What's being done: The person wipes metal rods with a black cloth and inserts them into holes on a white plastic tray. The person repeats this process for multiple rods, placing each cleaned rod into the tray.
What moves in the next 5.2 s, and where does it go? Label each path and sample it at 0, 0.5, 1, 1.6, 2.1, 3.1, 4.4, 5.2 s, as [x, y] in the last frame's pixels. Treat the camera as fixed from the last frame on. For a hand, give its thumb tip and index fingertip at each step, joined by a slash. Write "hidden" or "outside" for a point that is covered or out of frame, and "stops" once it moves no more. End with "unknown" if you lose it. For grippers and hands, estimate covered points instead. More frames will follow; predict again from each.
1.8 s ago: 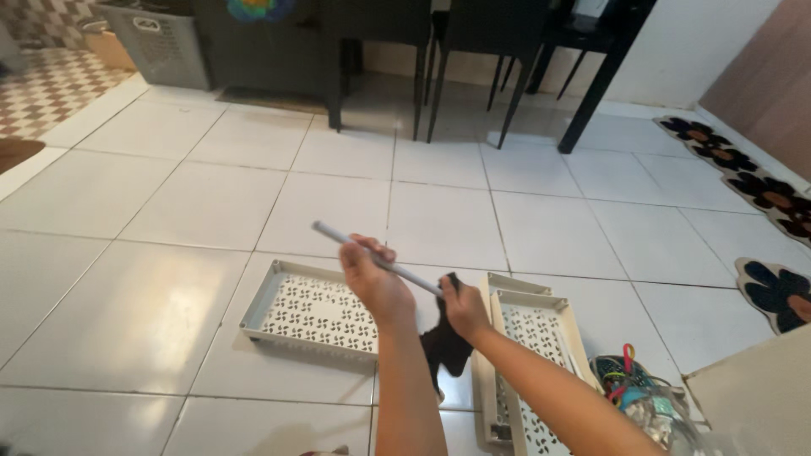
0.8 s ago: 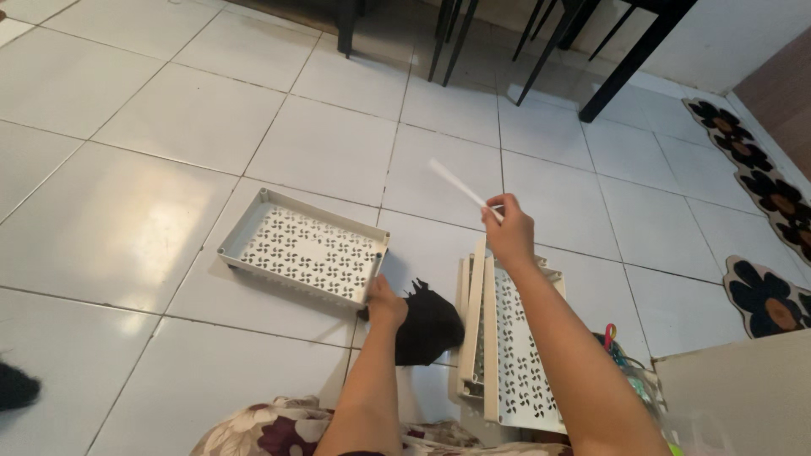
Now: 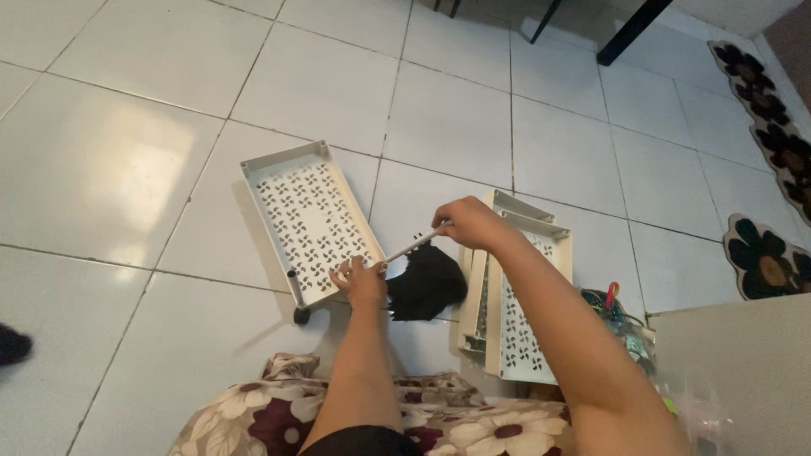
grey metal rod: [413, 246] [397, 251] [399, 250] [396, 257] [230, 213] stops
grey metal rod: hidden hidden hidden hidden hidden [567, 336] [544, 227] [540, 99]
black cloth: [426, 284] [426, 284] [426, 284] [426, 284] [426, 284] [426, 284] [438, 287] [487, 238]
white perforated plastic tray with wheels: [313, 225] [342, 216] [338, 218] [343, 214] [316, 200] [353, 202] [338, 226] [338, 226]
left hand: [382, 278]/[383, 269] [390, 278]/[388, 271] [388, 283]/[389, 276] [399, 279]/[389, 273] [354, 273]/[322, 272] [343, 248]/[324, 246] [432, 282]/[420, 278] [530, 79]/[532, 105]
right hand: [438, 235]/[436, 228] [426, 241]/[422, 240] [430, 238]/[436, 237] [404, 244]/[411, 239] [487, 206]/[496, 206] [539, 262]/[548, 257] [564, 205]/[561, 201] [535, 147]/[553, 96]

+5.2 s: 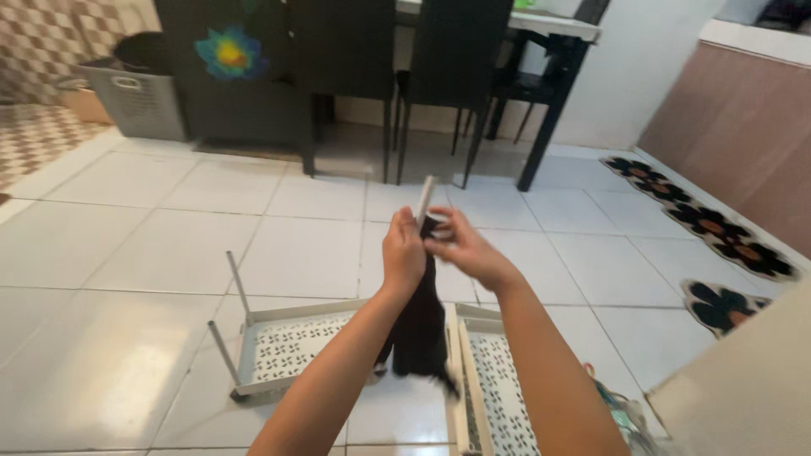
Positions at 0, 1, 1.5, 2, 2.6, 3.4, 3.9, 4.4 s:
grey metal rod: [422, 218] [342, 242] [353, 272] [426, 277] [461, 290] [420, 261] [463, 278] [479, 271]
black cloth: [418, 317] [389, 283] [447, 276] [432, 270] [477, 273] [415, 271] [459, 262] [485, 256]
left hand: [406, 210]/[420, 222] [343, 228]/[343, 228] [339, 242]/[354, 237] [425, 277]/[434, 270] [461, 289]/[457, 286] [430, 270]/[437, 277] [465, 280]/[456, 288] [466, 283]/[465, 298]
right hand: [429, 247]/[433, 214] [378, 269]/[382, 248] [437, 254]/[441, 229] [421, 230]/[436, 207] [518, 209]/[521, 212] [417, 221]/[425, 213] [489, 206]/[491, 209] [526, 199]/[523, 202]

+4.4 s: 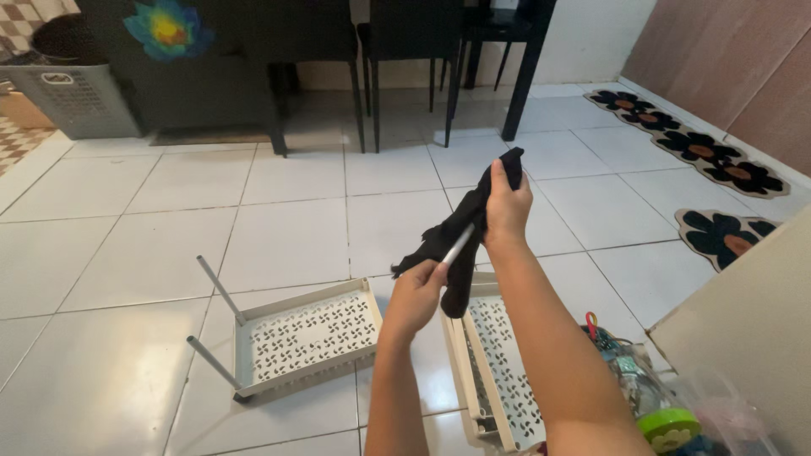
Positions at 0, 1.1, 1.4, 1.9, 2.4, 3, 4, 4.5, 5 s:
grey metal rod: [457, 247] [414, 258] [436, 261] [394, 220] [395, 236] [381, 273] [451, 249] [426, 230] [451, 271]
black cloth: [461, 231] [403, 257] [434, 254] [450, 239] [385, 263] [377, 279] [479, 247] [443, 272] [451, 267]
left hand: [445, 262]/[446, 277] [413, 265]/[410, 272] [432, 277]/[424, 285] [394, 251]/[402, 260] [393, 258]/[403, 274] [379, 291]/[393, 305] [426, 278]/[432, 287] [413, 260]/[436, 269] [430, 282]/[430, 305]
right hand: [499, 160]/[496, 163] [413, 201]/[426, 201] [460, 195]/[463, 201] [490, 171]/[484, 169] [386, 219]/[391, 204] [377, 253]/[382, 245] [515, 191]/[514, 191] [423, 239]/[429, 220] [485, 215]/[488, 218]

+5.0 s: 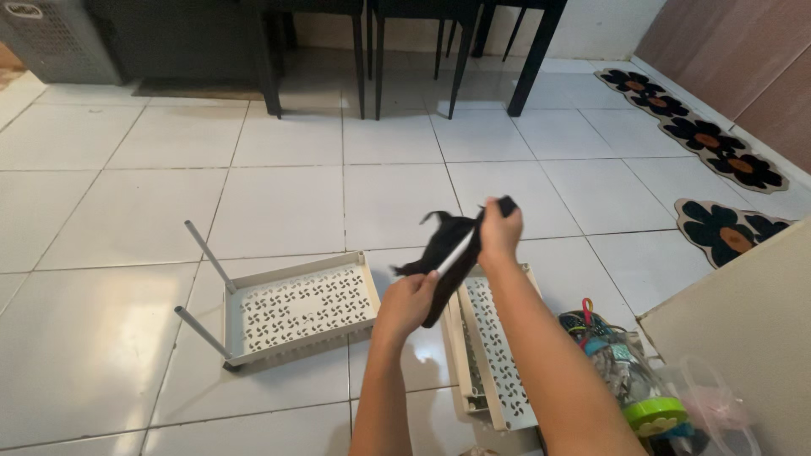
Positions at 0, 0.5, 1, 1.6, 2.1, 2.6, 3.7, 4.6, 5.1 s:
grey metal rod: [454, 255] [415, 240] [421, 249] [362, 239] [363, 249] [316, 267] [444, 257] [330, 274] [388, 283]
black cloth: [452, 250] [421, 204] [400, 248] [435, 241] [396, 298] [391, 286] [461, 240] [421, 336] [444, 260]
left hand: [432, 265]/[429, 288] [403, 249]/[410, 249] [419, 254]/[422, 264] [358, 246]/[381, 247] [347, 249]/[346, 239] [275, 270]/[295, 263] [446, 259]/[449, 277] [292, 261]/[310, 259] [377, 250]/[382, 233]
right hand: [492, 198]/[495, 201] [426, 211]/[438, 180] [420, 209]/[421, 213] [462, 195]/[435, 195] [366, 273]/[374, 251] [394, 290]/[397, 271] [484, 195]/[485, 193] [389, 325]/[377, 306] [452, 208]/[451, 201]

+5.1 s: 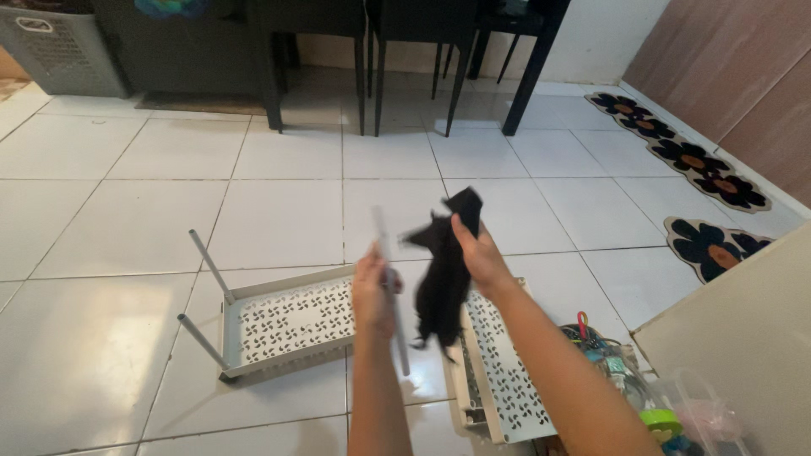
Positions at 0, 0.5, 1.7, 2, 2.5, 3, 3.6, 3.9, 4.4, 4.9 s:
grey metal rod: [390, 291] [465, 267] [474, 258] [373, 246] [434, 269] [384, 270] [313, 296] [413, 267] [409, 261] [364, 270]
black cloth: [445, 269] [471, 259] [482, 266] [469, 271] [421, 289] [403, 308] [458, 304] [412, 254] [466, 280] [395, 331]
left hand: [379, 259]/[384, 242] [457, 286]/[453, 282] [441, 283]/[438, 289] [376, 260]/[391, 266] [411, 262]/[400, 248] [372, 255]/[379, 250] [272, 271]/[281, 259] [422, 258]/[423, 261] [409, 266]/[411, 263] [350, 263]/[353, 254]
right hand: [453, 217]/[451, 211] [498, 205]/[505, 205] [531, 204]/[526, 207] [508, 202]/[478, 221] [411, 254]/[416, 246] [387, 291]/[396, 277] [456, 236]/[458, 240] [422, 240]/[427, 228] [500, 211]/[496, 212] [379, 302]/[386, 266]

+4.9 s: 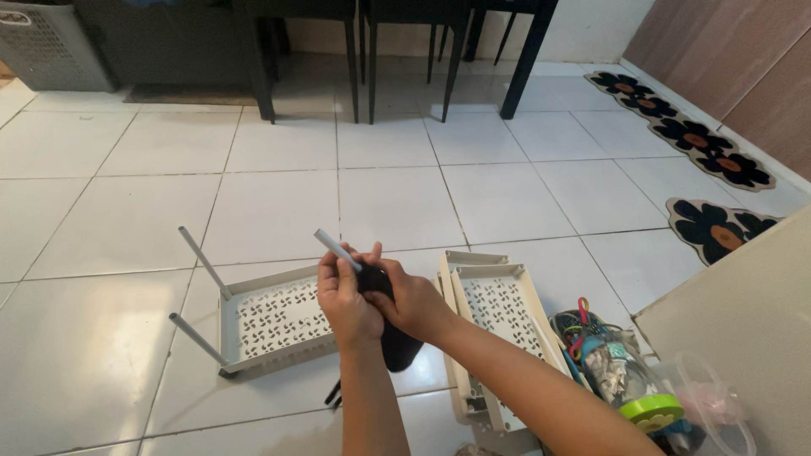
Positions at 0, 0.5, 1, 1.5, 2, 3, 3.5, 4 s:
grey metal rod: [355, 263] [314, 287] [362, 277] [387, 289] [406, 291] [394, 304] [402, 304] [383, 287]
black cloth: [390, 323] [397, 347] [428, 381] stops
left hand: [340, 257]/[344, 248] [271, 269]/[270, 262] [349, 257]/[356, 255] [368, 258]/[382, 254] [378, 329]/[364, 315] [376, 343]/[377, 343] [373, 339]/[376, 335] [380, 333]/[378, 333]
right hand: [371, 296]/[378, 259] [386, 331]/[392, 320] [373, 321]/[376, 306] [384, 304]/[390, 305] [394, 300]/[394, 296] [387, 310]/[391, 310] [394, 308]/[395, 308] [384, 286]/[378, 253]

